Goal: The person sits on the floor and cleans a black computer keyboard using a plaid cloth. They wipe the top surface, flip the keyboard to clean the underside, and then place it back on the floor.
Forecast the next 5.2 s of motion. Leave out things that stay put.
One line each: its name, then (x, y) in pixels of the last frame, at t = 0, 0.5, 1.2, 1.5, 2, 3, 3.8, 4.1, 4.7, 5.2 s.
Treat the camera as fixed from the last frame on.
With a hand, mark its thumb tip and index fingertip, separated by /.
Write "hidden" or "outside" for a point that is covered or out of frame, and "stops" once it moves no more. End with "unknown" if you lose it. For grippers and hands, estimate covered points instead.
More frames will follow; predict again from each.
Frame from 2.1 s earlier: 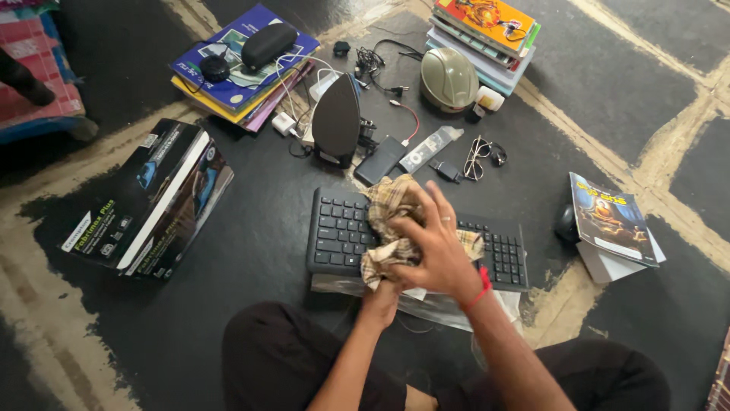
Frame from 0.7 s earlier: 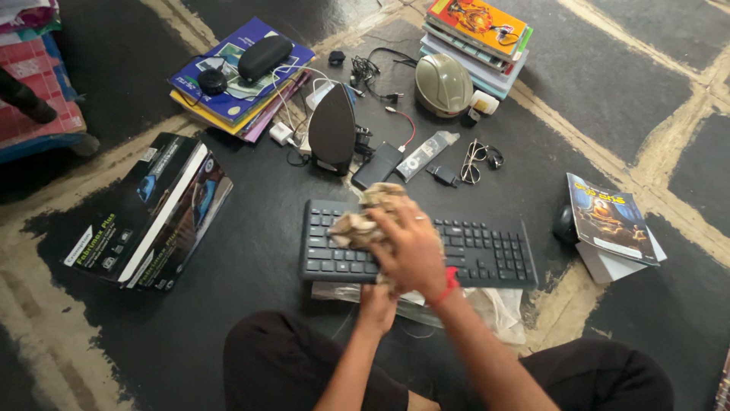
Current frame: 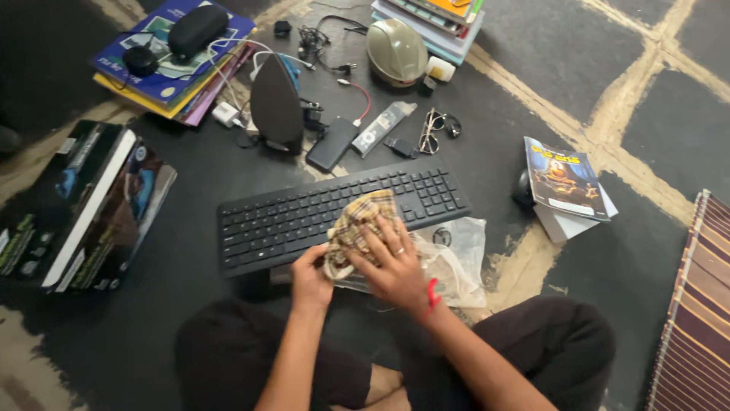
black computer keyboard: (342, 217) (328, 205) (371, 223) (404, 221) (384, 250) (400, 257) (398, 226) (398, 207) (385, 221) (366, 220)
beige plaid cloth: (363, 232) (462, 206) (418, 273) (470, 259) (446, 230) (483, 222) (451, 257) (431, 251) (484, 250) (496, 260)
left hand: (323, 247)/(330, 243) (307, 243)/(306, 227) (367, 269)/(361, 247) (310, 245)/(320, 226) (349, 250)/(361, 241) (358, 258)/(370, 242) (255, 237)/(310, 223) (290, 256)/(303, 232) (255, 266)/(280, 239) (237, 285)/(258, 235)
right hand: (368, 263)/(349, 245) (477, 193)/(467, 182) (422, 219)/(414, 207) (459, 211)/(449, 191) (423, 205)/(415, 204) (474, 201)/(461, 199) (449, 203)/(437, 201) (446, 203)/(447, 191) (504, 195)/(492, 189) (493, 210)/(479, 200)

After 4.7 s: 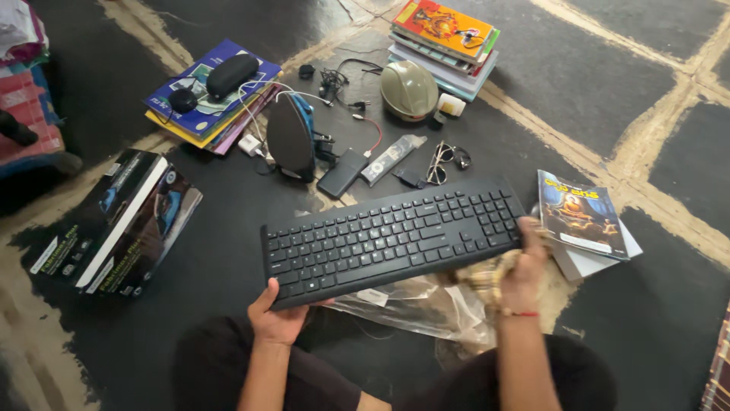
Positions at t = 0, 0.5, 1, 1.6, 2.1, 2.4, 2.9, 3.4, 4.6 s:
black computer keyboard: (394, 242) (372, 240) (358, 248) (362, 253) (378, 266) (347, 255) (370, 267) (337, 251) (392, 253)
beige plaid cloth: (496, 274) (505, 284) (493, 298) (479, 221) (390, 247) (418, 231) (383, 255) (490, 221) (454, 199)
left hand: (269, 280)/(295, 256) (249, 296)/(272, 252) (327, 295)/(320, 264) (346, 291)/(342, 277) (362, 305)/(361, 288) (331, 290)/(330, 283) (355, 301)/(357, 286) (321, 282)/(322, 264) (377, 290)/(378, 281)
right hand: (516, 218)/(504, 212) (501, 233)/(488, 222) (474, 255)/(468, 244) (433, 246)/(438, 239) (384, 274)/(393, 225) (425, 244)/(441, 205) (380, 281)/(369, 242) (496, 218)/(521, 214) (440, 263)/(430, 260)

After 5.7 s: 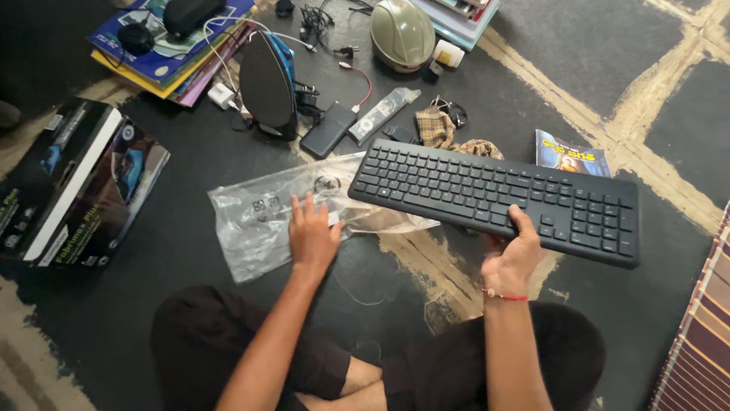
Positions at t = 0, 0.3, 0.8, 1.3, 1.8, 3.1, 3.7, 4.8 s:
black computer keyboard: (490, 199) (473, 203) (392, 270) (315, 314) (313, 307) (358, 253) (357, 245) (325, 265)
clear plastic sleeve: (319, 208) (311, 208) (342, 212) (323, 210) (333, 210) (317, 214) (336, 209) (340, 213)
left hand: (342, 224)/(326, 206) (315, 223)/(311, 219) (280, 212)/(286, 204) (349, 231)/(340, 221) (340, 217)/(348, 208) (240, 239)/(244, 231) (281, 247)/(281, 229) (424, 220)/(420, 221)
right hand: (515, 210)/(519, 207) (485, 207)/(504, 196) (435, 272)/(437, 269) (369, 296)/(363, 291) (364, 285)/(357, 282) (406, 257)/(403, 256) (394, 253)/(395, 249) (370, 266)/(363, 266)

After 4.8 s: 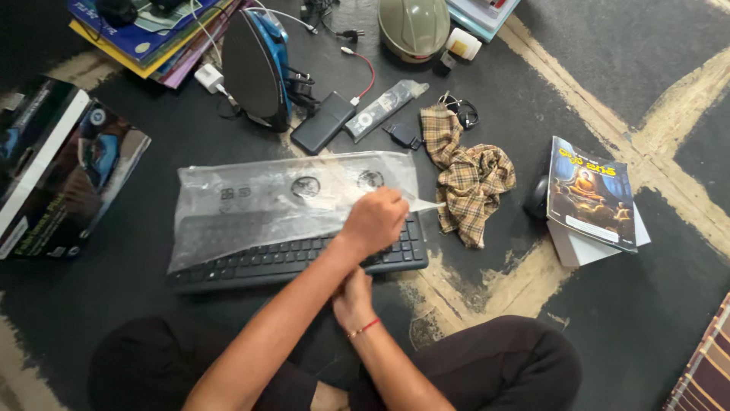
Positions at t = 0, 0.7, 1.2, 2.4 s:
black computer keyboard: (299, 249) (343, 229) (343, 220) (332, 195)
clear plastic sleeve: (297, 205) (341, 211) (343, 200) (329, 198)
left hand: (403, 215)/(398, 216) (209, 210)/(190, 201) (206, 232)/(209, 234) (205, 229)/(198, 233)
right hand: (345, 256)/(337, 255) (375, 239)/(371, 235) (373, 221)/(370, 215) (414, 247)/(413, 253)

